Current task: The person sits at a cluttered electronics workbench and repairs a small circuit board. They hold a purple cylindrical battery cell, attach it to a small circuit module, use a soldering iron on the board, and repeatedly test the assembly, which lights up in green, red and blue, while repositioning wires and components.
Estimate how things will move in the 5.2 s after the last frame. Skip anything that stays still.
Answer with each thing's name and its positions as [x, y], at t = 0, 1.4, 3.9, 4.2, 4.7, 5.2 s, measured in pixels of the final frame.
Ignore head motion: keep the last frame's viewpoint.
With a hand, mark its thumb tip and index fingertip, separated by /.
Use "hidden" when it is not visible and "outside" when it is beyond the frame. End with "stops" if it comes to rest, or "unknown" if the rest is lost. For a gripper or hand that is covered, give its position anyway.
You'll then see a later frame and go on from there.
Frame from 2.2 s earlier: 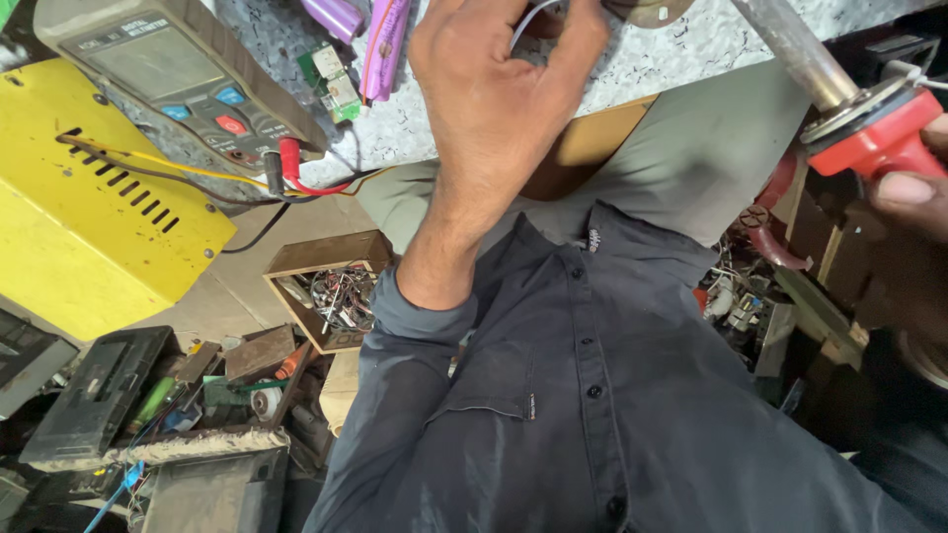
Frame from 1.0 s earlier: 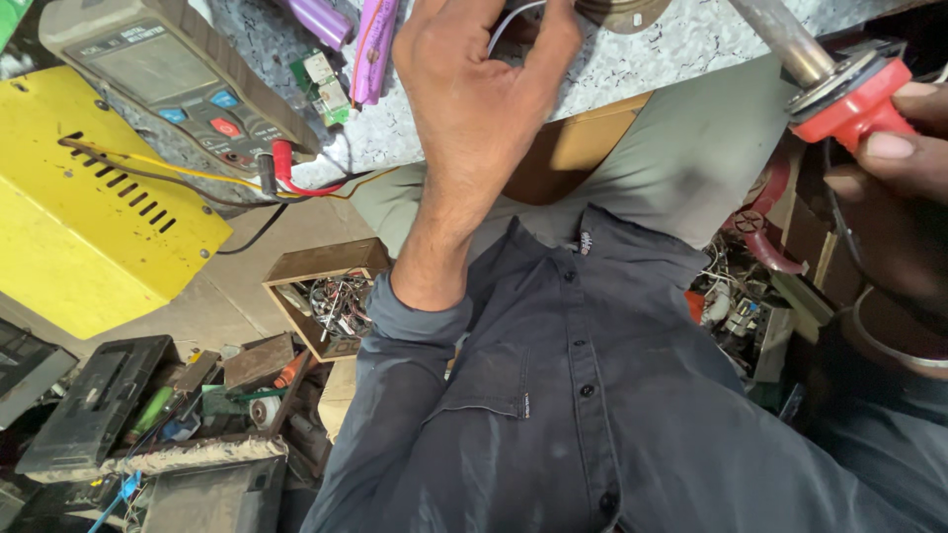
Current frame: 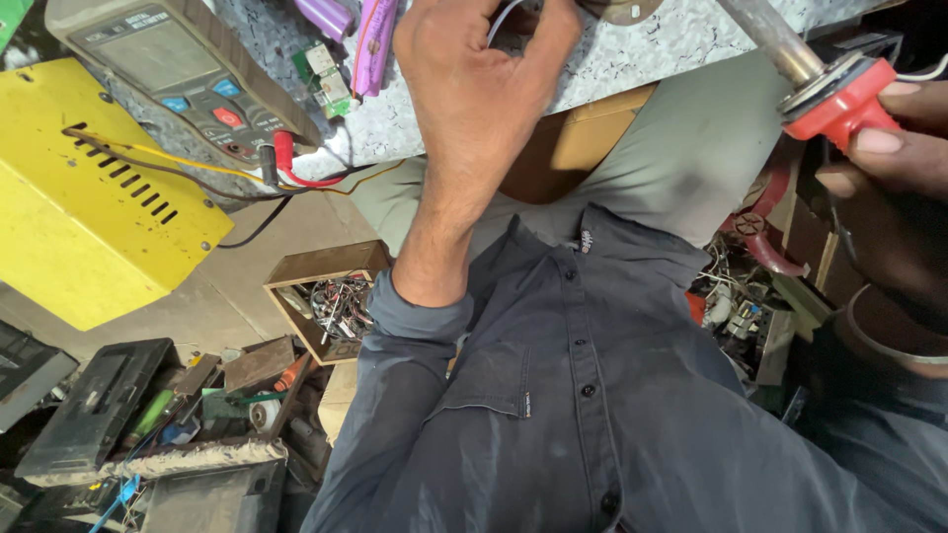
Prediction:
red-handled soldering iron: [837, 98] [758, 98] [789, 102] hidden hidden hidden
thin white wire: [501, 16] [509, 22] hidden [511, 8] [499, 1] outside
left hand: outside/[532, 6] outside unknown
right hand: [831, 191]/[878, 141] [770, 169]/[784, 137] [771, 166]/[764, 166] [853, 154]/[874, 136] outside outside

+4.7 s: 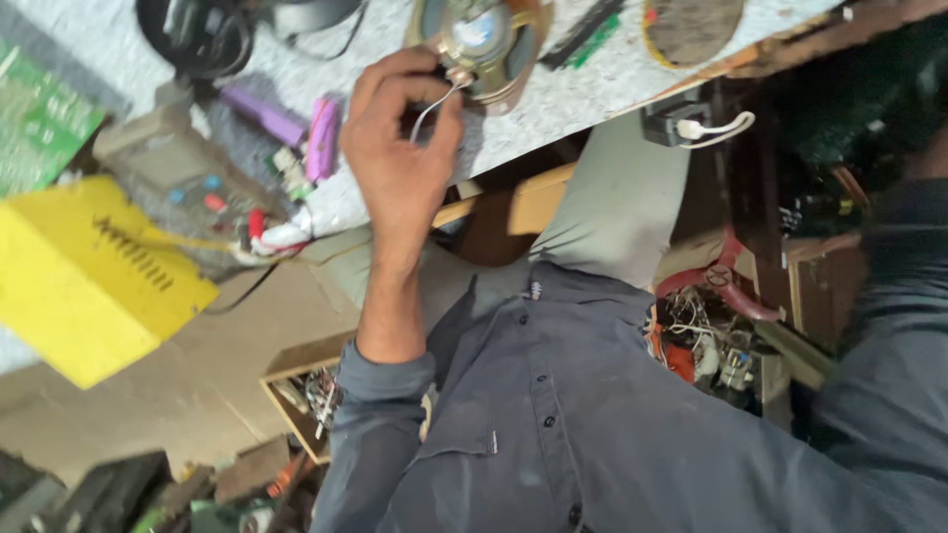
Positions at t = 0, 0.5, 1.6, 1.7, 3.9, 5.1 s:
small circuit board with red connector: hidden outside hidden hidden [542, 35] [370, 209]
thin white wire: [427, 111] [479, 76] [454, 130] [454, 130] [454, 130] hidden
left hand: [453, 100]/[441, 93] [496, 71]/[475, 68] [360, 164]/[288, 139] [359, 158]/[296, 137] [439, 200]/[407, 171] [379, 239]/[340, 207]
right hand: [808, 159]/[819, 137] [749, 79]/[750, 56] [641, 70]/[638, 42] [652, 62]/[643, 35] [537, 72]/[563, 59] [380, 153]/[384, 149]

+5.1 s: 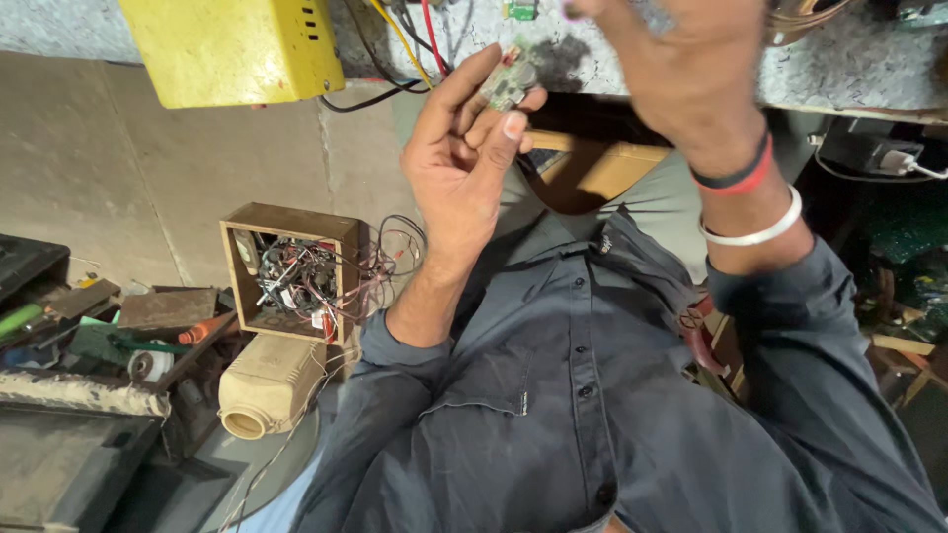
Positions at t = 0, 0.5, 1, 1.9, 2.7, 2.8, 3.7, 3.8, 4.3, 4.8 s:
purple battery cell with wire leads: hidden [647, 106] [649, 156] [660, 149] [702, 163] [714, 162] [735, 207] [734, 207] stops
small circuit board with red connector: [510, 83] [592, 114] [620, 133] [628, 139] [646, 132] [654, 131] [665, 183] [664, 185] [664, 168] [665, 170]
left hand: [515, 119]/[488, 62] [591, 148]/[585, 84] [622, 158]/[628, 90] [624, 159]/[634, 97] [607, 148]/[619, 115] [607, 162]/[620, 115] [621, 199]/[621, 168] [619, 204]/[622, 169] [628, 178]/[618, 154] [623, 178]/[616, 159]
right hand: [587, 20]/[599, 15] [657, 103]/[681, 77] [660, 124]/[707, 74] [658, 108]/[685, 94] [647, 169]/[694, 102] [656, 165]/[696, 111] [664, 205]/[708, 146] [665, 207]/[708, 153] [671, 199]/[715, 157] [665, 201]/[706, 151]

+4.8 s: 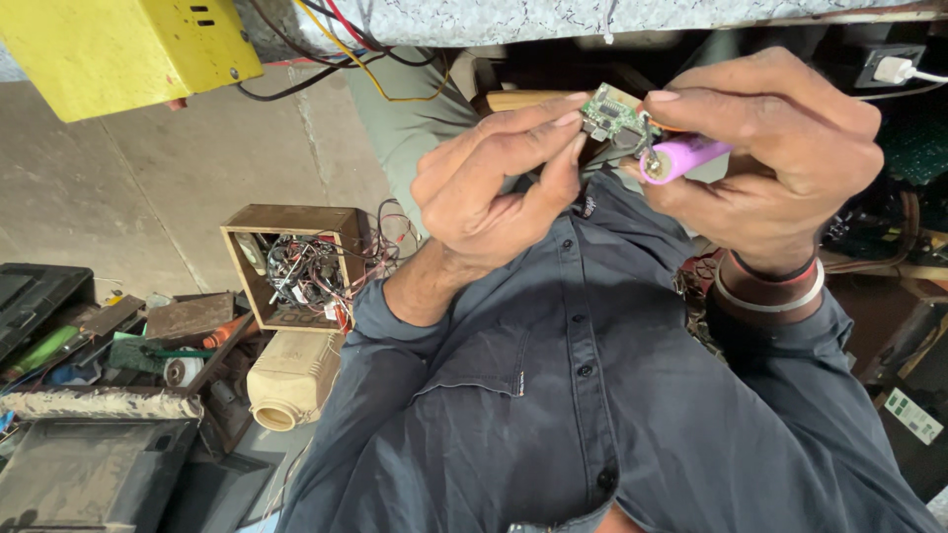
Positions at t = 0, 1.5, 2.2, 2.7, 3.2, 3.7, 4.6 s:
purple battery cell with wire leads: [681, 155] [714, 210] [704, 156] [684, 151] [677, 135] [686, 96] [679, 105]
small circuit board with red connector: [618, 118] [653, 201] [628, 176] [618, 170] [617, 144] [631, 107] [621, 107]
left hand: [576, 133]/[562, 114] [596, 215]/[628, 241] [641, 184]/[631, 126] [615, 181]/[613, 118] [611, 159]/[609, 99] [625, 134]/[622, 74] [615, 131]/[609, 71]
right hand: [625, 153]/[658, 91] [641, 173]/[720, 147] [642, 138]/[672, 113] [634, 131]/[657, 119] [644, 110]/[654, 97] [650, 72]/[665, 65] [640, 88]/[664, 75]

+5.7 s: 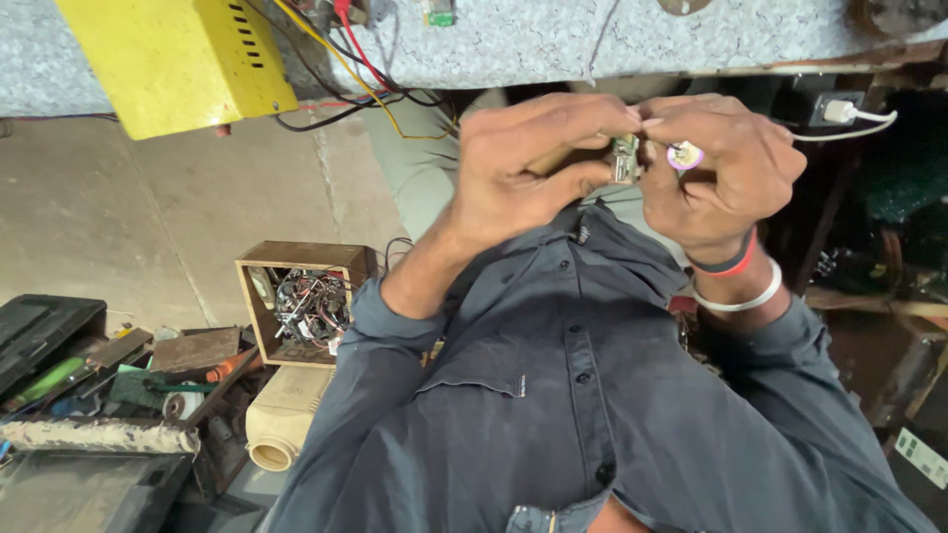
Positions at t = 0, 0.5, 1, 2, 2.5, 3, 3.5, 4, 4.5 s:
purple battery cell with wire leads: [684, 154] [741, 100] [724, 103] [711, 196] [710, 214] [720, 213] [731, 211] [719, 196] [711, 188]
small circuit board with red connector: [625, 158] [526, 62] outside hidden hidden hidden hidden hidden hidden
green circuit board with LEDs: [438, 10] [438, 10] [438, 10] [581, 152] [592, 166] [602, 188] [615, 172] [619, 192] [621, 186]
left hand: [613, 168]/[619, 122] [512, 3]/outside [456, 13]/outside [557, 186]/[597, 106] [567, 201]/[600, 91] [573, 203]/[630, 135] [597, 224]/[631, 129] [598, 204]/[644, 165] [608, 201]/[646, 161]
right hand: [642, 120]/[657, 114] [699, 76]/[715, 74] [679, 81]/[698, 79] [653, 175]/[674, 157] [641, 195]/[673, 179] [662, 245]/[668, 243] [669, 198]/[751, 190] [681, 190]/[775, 113] [676, 180]/[740, 107]

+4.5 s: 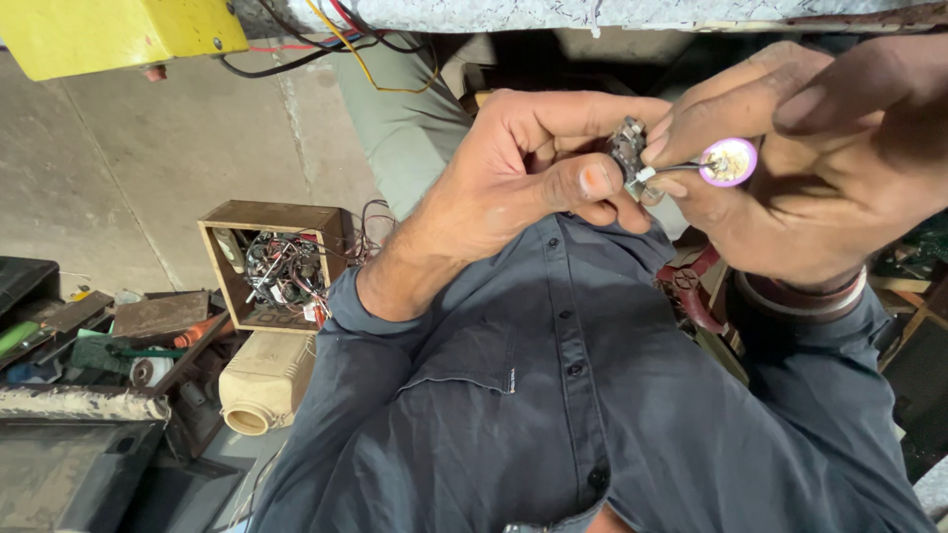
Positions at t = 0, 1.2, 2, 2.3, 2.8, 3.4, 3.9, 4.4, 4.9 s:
purple battery cell with wire leads: [727, 161] [654, 86] [636, 124] [653, 171] [625, 129] [607, 171] [584, 167] [563, 163] [505, 88]
green circuit board with LEDs: [631, 157] [630, 140] [634, 159] [646, 163] [636, 162] [648, 161] [638, 116] [606, 73] [566, 40]
left hand: [612, 173]/[653, 127] [649, 208]/[628, 69] [647, 200]/[634, 105] [645, 206]/[650, 107] [638, 195]/[643, 106] [655, 199]/[652, 92] [624, 163]/[614, 75] [539, 58]/[595, 47] [561, 99]/[533, 4]
right hand: [686, 150]/[773, 66] [635, 203]/[703, 138] [649, 191]/[671, 114] [675, 131]/[697, 100] [650, 129]/[688, 97] [684, 137]/[697, 105] [679, 125]/[693, 90] [649, 62]/[667, 30] [608, 43]/[618, 24]

